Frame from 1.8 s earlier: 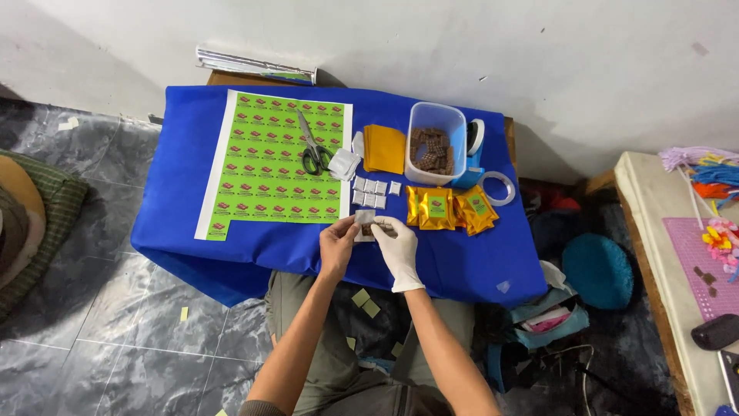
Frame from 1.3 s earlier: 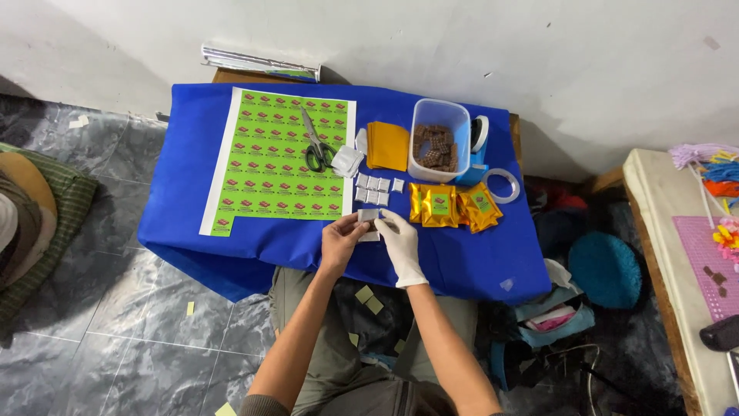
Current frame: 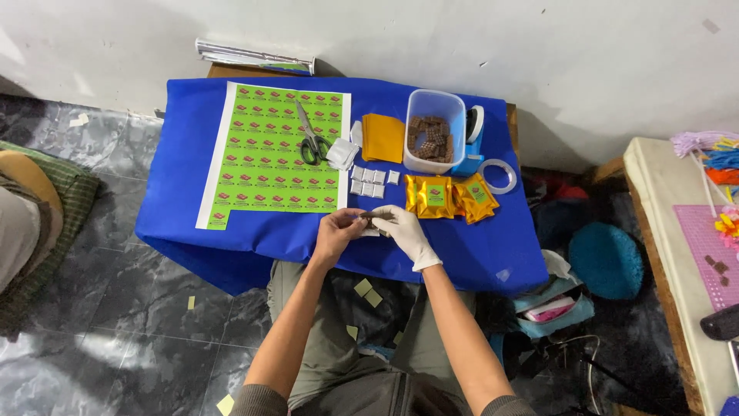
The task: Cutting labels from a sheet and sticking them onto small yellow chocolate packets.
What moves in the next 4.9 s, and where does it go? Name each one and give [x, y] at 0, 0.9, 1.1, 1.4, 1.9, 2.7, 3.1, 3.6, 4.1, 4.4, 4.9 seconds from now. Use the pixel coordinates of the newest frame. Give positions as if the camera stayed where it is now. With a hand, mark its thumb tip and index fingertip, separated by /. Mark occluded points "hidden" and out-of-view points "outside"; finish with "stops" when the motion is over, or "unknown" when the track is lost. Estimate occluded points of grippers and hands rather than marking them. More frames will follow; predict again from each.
right hand: [370, 220]/[371, 213] [373, 225]/[372, 215] [371, 223]/[374, 213] [373, 223]/[373, 214] [370, 236]/[369, 224] [369, 223]/[374, 218] stops

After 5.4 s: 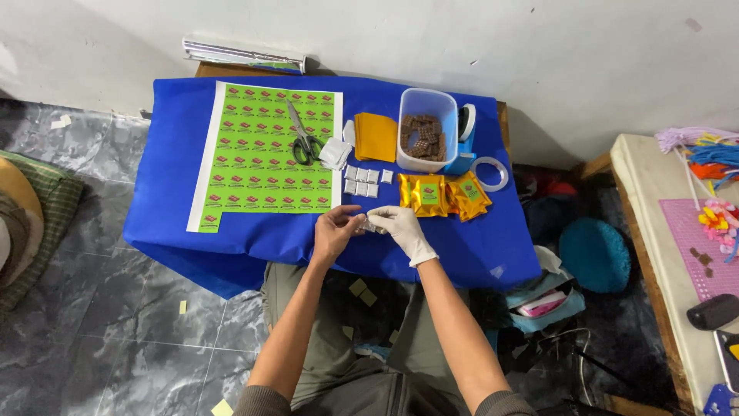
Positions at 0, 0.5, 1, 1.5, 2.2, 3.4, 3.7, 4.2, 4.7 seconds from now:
right hand: [368, 218]/[369, 212] [367, 216]/[368, 212] [367, 217]/[368, 214] [363, 222]/[368, 216] [363, 223]/[370, 215] [388, 190]/[393, 178] [388, 191]/[384, 178] [387, 184]/[385, 175] [385, 185]/[382, 177]

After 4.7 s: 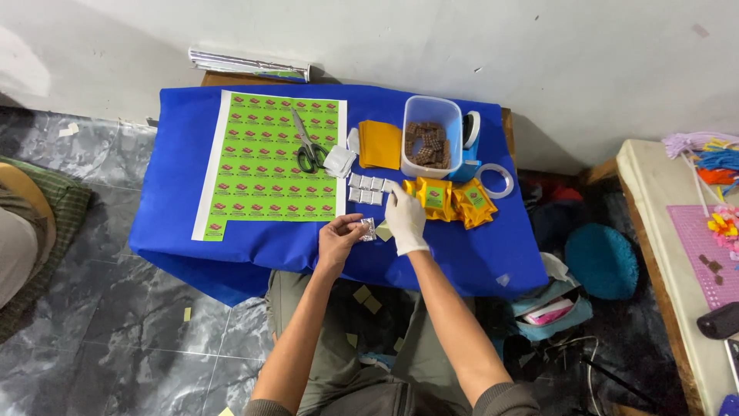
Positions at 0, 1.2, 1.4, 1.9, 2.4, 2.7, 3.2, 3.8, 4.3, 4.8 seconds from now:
left hand: [371, 225]/[361, 216] [371, 226]/[362, 216] [372, 227]/[363, 217] [372, 229]/[365, 217] [376, 229]/[366, 216] [374, 230]/[365, 216] [376, 235]/[366, 211] [378, 237]/[368, 212] stops
right hand: [391, 193]/[388, 184] [369, 229]/[371, 219] [372, 229]/[375, 219] [369, 232]/[376, 221] [371, 229]/[376, 220] [372, 229]/[376, 221] [371, 226]/[372, 219] [372, 221]/[374, 223] stops

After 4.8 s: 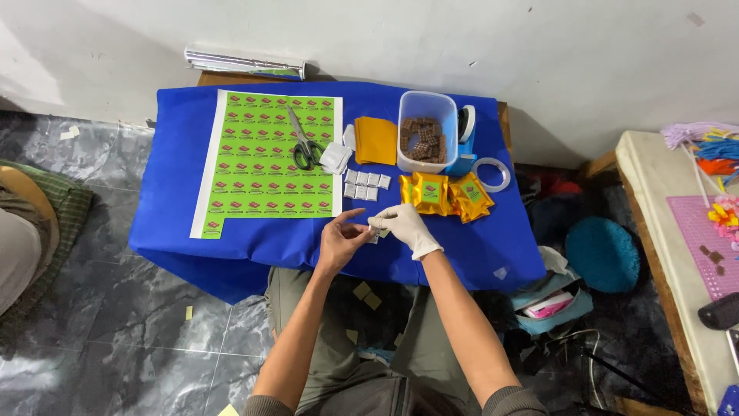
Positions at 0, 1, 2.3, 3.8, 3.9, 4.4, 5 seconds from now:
left hand: [374, 236]/[367, 210] [376, 235]/[368, 210] [379, 234]/[377, 221] [371, 224]/[365, 221] [372, 222]/[366, 221] [378, 218]/[372, 212] [383, 228]/[373, 214]
right hand: [364, 220]/[368, 221] [364, 221]/[367, 220] [374, 226]/[374, 221] [368, 238]/[373, 228] [369, 234]/[371, 227] [377, 229]/[377, 222] [378, 218]/[381, 216]

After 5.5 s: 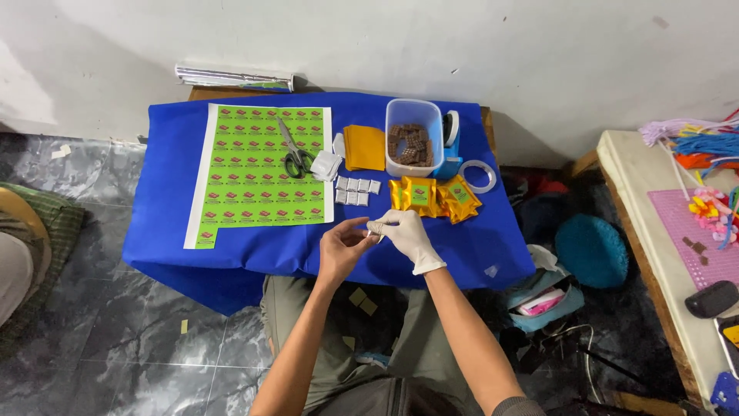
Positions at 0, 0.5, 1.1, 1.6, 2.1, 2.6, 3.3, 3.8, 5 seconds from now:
chocolate piece in silver foil: [374, 229] [374, 232] [375, 231] [377, 233] [378, 232] [374, 240] [375, 239] [373, 233] [379, 201]
left hand: [380, 240]/[369, 218] [378, 243]/[370, 214] [377, 242]/[369, 214] [379, 243]/[375, 217] [379, 239]/[379, 225] [379, 241]/[376, 235] [377, 233]/[372, 233] [374, 227]/[369, 230] [359, 224]/[353, 220]
right hand: [365, 223]/[370, 224] [363, 226]/[370, 230] [367, 224]/[370, 221] [368, 223]/[372, 223] [379, 229]/[379, 226] [378, 232]/[380, 234] [377, 226]/[378, 229] [378, 222]/[377, 222] [380, 199]/[386, 193]

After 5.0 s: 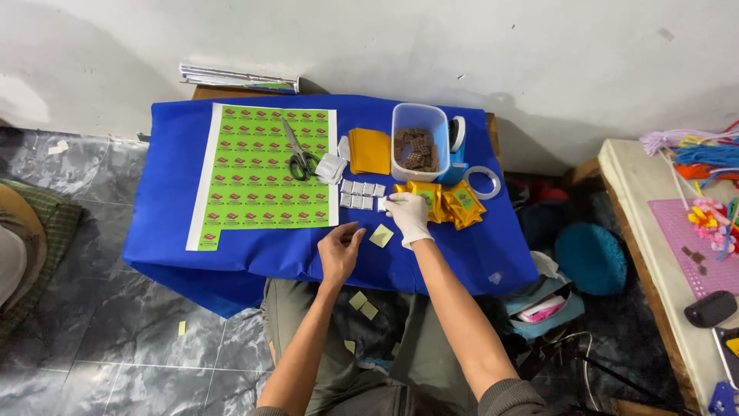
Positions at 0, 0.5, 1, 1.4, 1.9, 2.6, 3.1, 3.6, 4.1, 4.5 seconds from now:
flat yellow wrapper: [369, 151] [369, 151] [369, 151] [369, 151] [369, 151] [367, 150] [366, 153] [382, 219] [388, 220] [388, 220]
left hand: [362, 229]/[357, 224] [362, 228]/[357, 225] [362, 231]/[356, 226] [360, 231]/[357, 225] [359, 230]/[358, 226] [357, 230]/[358, 227] [357, 230]/[357, 228] [246, 233]/[226, 224] [225, 237]/[209, 231] [227, 242]/[212, 232]
right hand: [383, 202]/[389, 197] [378, 203]/[386, 201] [381, 208]/[378, 205] [370, 210]/[374, 197] [379, 214]/[379, 211] [367, 174]/[362, 168] [364, 177]/[362, 179] [384, 240]/[381, 240] [339, 209]/[337, 201] [298, 177]/[305, 168]

